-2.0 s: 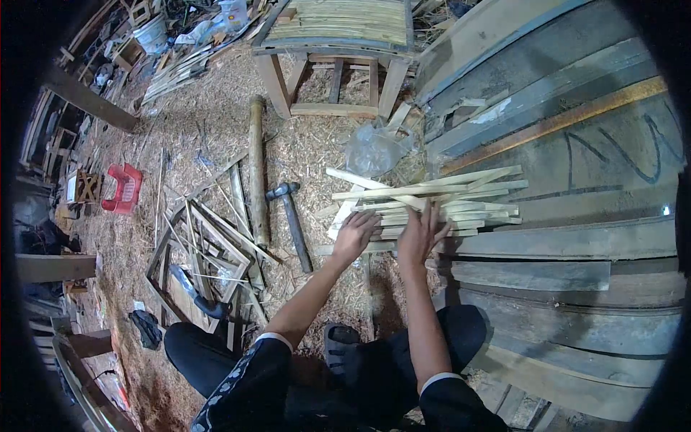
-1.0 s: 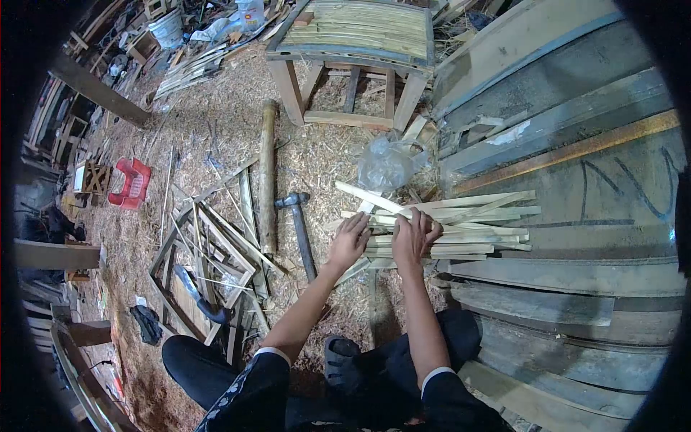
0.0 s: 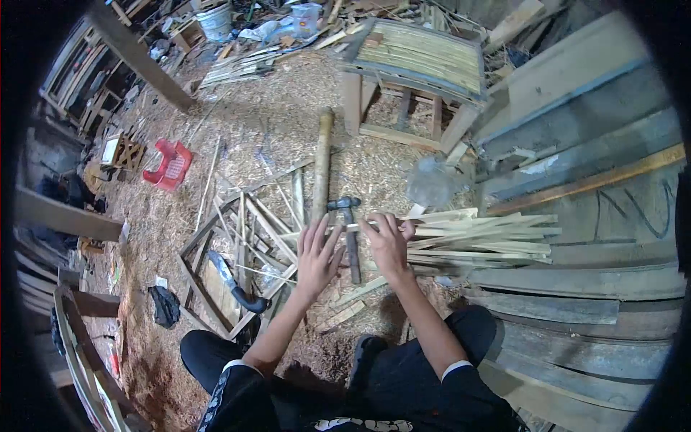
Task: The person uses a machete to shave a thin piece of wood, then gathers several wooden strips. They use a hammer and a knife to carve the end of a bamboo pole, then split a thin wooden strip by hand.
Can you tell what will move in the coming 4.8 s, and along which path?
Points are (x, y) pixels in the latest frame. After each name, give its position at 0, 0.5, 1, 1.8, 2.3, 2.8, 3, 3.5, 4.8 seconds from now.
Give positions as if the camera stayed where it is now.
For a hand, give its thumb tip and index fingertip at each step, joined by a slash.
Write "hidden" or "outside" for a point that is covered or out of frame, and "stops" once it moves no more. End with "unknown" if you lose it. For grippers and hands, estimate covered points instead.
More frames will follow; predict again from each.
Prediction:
flat bamboo strip: (348, 228) (238, 283) (181, 296) (157, 310) (159, 298) (159, 301) (161, 301) (165, 298) (160, 311)
machete with black handle: (232, 286) (232, 286) (232, 286) (226, 279) (244, 285) (221, 303) (231, 315) (221, 298) (221, 303)
left hand: (340, 247)/(338, 225) (224, 300)/(217, 281) (175, 327)/(146, 323) (164, 313)/(165, 314) (167, 304)/(166, 306) (169, 306)/(167, 307) (169, 305)/(169, 308) (174, 306)/(173, 310) (167, 314)/(168, 314)
right hand: (371, 234)/(361, 222) (261, 279)/(248, 265) (212, 304)/(204, 292) (233, 308)/(222, 288) (240, 303)/(246, 305) (222, 336)/(231, 326) (233, 342)/(242, 332) (226, 332)/(234, 328) (222, 334)/(232, 336)

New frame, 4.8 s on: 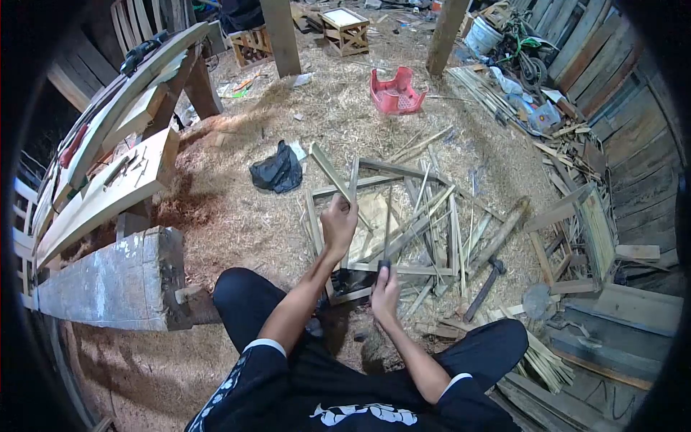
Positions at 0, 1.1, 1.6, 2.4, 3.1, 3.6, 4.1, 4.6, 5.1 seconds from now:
flat bamboo strip: (340, 186) (358, 184) (366, 182) (347, 180) (347, 179) (344, 181) (351, 179) (354, 180) (355, 175)
machete with black handle: (387, 240) (386, 254) (381, 240) (383, 248) (366, 251) (382, 241) (367, 250) (376, 244) (373, 247)
left hand: (354, 198)/(349, 198) (369, 201)/(362, 198) (372, 197)/(365, 196) (358, 198)/(353, 198) (359, 203)/(351, 204) (357, 200)/(351, 200) (360, 204)/(354, 203) (364, 197)/(359, 195) (363, 195)/(357, 196)
right hand: (382, 267)/(375, 274) (384, 271)/(382, 270) (382, 262)/(384, 261) (380, 271)/(375, 271) (376, 272)/(374, 278) (377, 267)/(372, 276) (371, 280)/(371, 286) (382, 268)/(371, 281) (375, 272)/(374, 280)

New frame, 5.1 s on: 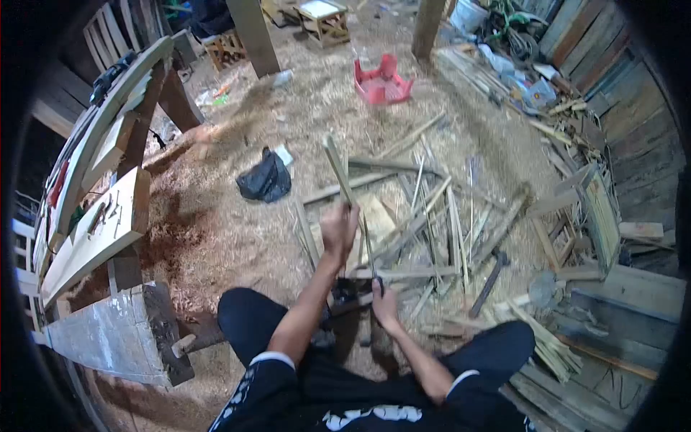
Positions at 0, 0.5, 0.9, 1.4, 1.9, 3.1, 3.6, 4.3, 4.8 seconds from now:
flat bamboo strip: (343, 184) (340, 185) (340, 188) (341, 184) (380, 203) (404, 191) (404, 193) (396, 201) (401, 197)
machete with black handle: (370, 254) (374, 248) (382, 246) (370, 253) (452, 175) (432, 185) (428, 183) (427, 182) (429, 176)
left hand: (354, 205)/(347, 206) (352, 205)/(345, 206) (351, 209)/(345, 212) (352, 206)/(345, 207) (379, 211)/(376, 198) (411, 193)/(408, 179) (411, 198)/(408, 180) (394, 212)/(393, 201) (394, 206)/(396, 193)
right hand: (374, 280)/(375, 286) (376, 278)/(372, 284) (377, 282)/(374, 283) (373, 278)/(368, 289) (424, 236)/(425, 235) (431, 265)/(430, 261) stops

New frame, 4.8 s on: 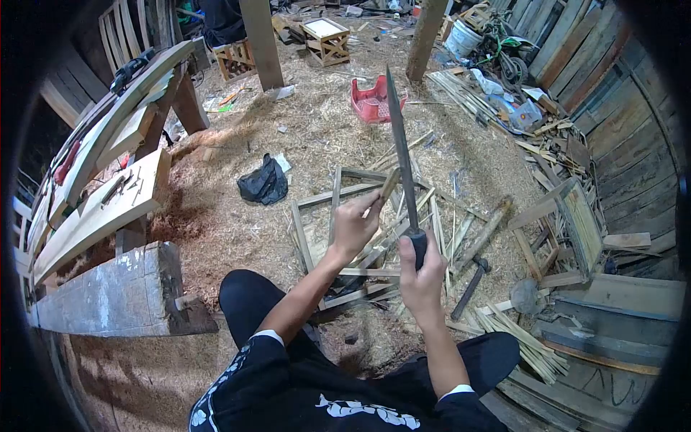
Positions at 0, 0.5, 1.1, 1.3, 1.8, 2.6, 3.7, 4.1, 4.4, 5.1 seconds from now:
machete with black handle: (404, 167) (393, 174) (392, 172) (389, 174) (386, 172) (386, 191) (379, 216) (384, 218) (378, 212) (375, 211)
left hand: (378, 200)/(380, 189) (371, 204)/(371, 194) (370, 201)/(368, 191) (370, 204)/(369, 193) (367, 198)/(367, 190) (384, 183)/(386, 174) (393, 194)/(391, 181) (394, 193)/(395, 178) (390, 190)/(389, 170) (384, 189)/(389, 177)
right hand: (401, 236)/(406, 239) (394, 237)/(403, 241) (392, 234)/(401, 236) (389, 236)/(398, 238) (389, 237)/(398, 237) (386, 248)/(395, 241) (376, 254)/(384, 256) (378, 254)/(385, 257) (372, 250)/(381, 256) (370, 250)/(380, 255)

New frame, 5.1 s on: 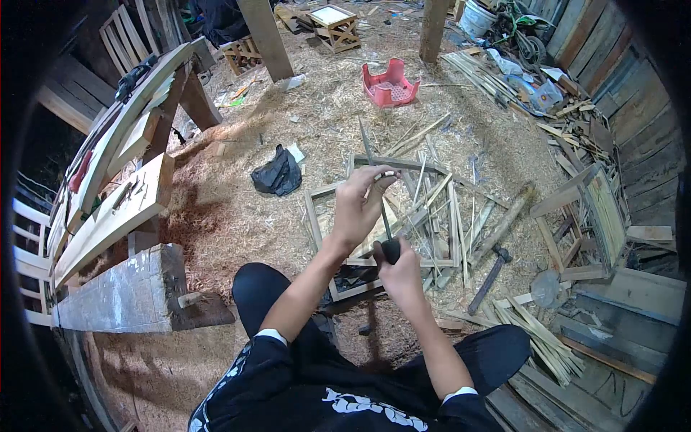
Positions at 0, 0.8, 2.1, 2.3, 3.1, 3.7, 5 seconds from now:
flat bamboo strip: (382, 179) (383, 188) (353, 179) (352, 184) (359, 192) (360, 176) (394, 209)
machete with black handle: (381, 203) (373, 205) (365, 227) (367, 227) (369, 228) (371, 226) (388, 239)
left hand: (385, 180)/(390, 167) (383, 187)/(391, 176) (362, 178)/(368, 167) (363, 181)/(368, 171) (370, 192)/(376, 181) (368, 172)/(369, 162) (363, 175)/(370, 164)
right hand: (375, 244)/(387, 248) (385, 259)/(391, 249) (368, 250)/(375, 250) (367, 247)/(373, 251) (375, 252)/(381, 246) (374, 252)/(385, 249) (439, 251)/(438, 229)

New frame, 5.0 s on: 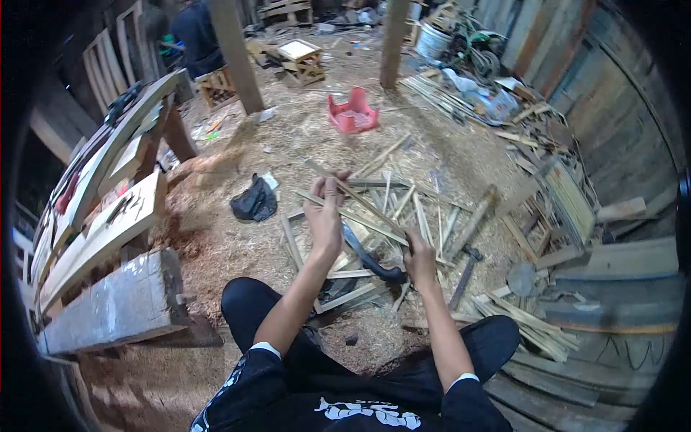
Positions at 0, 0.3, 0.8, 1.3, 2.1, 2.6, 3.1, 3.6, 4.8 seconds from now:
flat bamboo strip: (364, 211) (456, 258) (489, 292) (508, 320) hidden hidden hidden hidden hidden
thick bamboo pole: (472, 225) (472, 225) (472, 225) (472, 225) (472, 225) (472, 225) (471, 224) (460, 240) (351, 242)
left hand: (335, 179)/(340, 172) (417, 223)/(406, 193) (474, 289)/(481, 283) (499, 327)/(514, 307) (465, 290)/(471, 277) (404, 274)/(408, 259) (390, 268)/(393, 254) (406, 264)/(408, 250) (381, 263)/(391, 243)
right hand: (409, 248)/(405, 227) (459, 267)/(460, 249) (499, 305)/(504, 298) (510, 332)/(521, 315) (488, 305)/(495, 295) (442, 275)/(449, 262) (439, 259)/(445, 253) (435, 262)/(435, 266) (410, 273)/(412, 252)

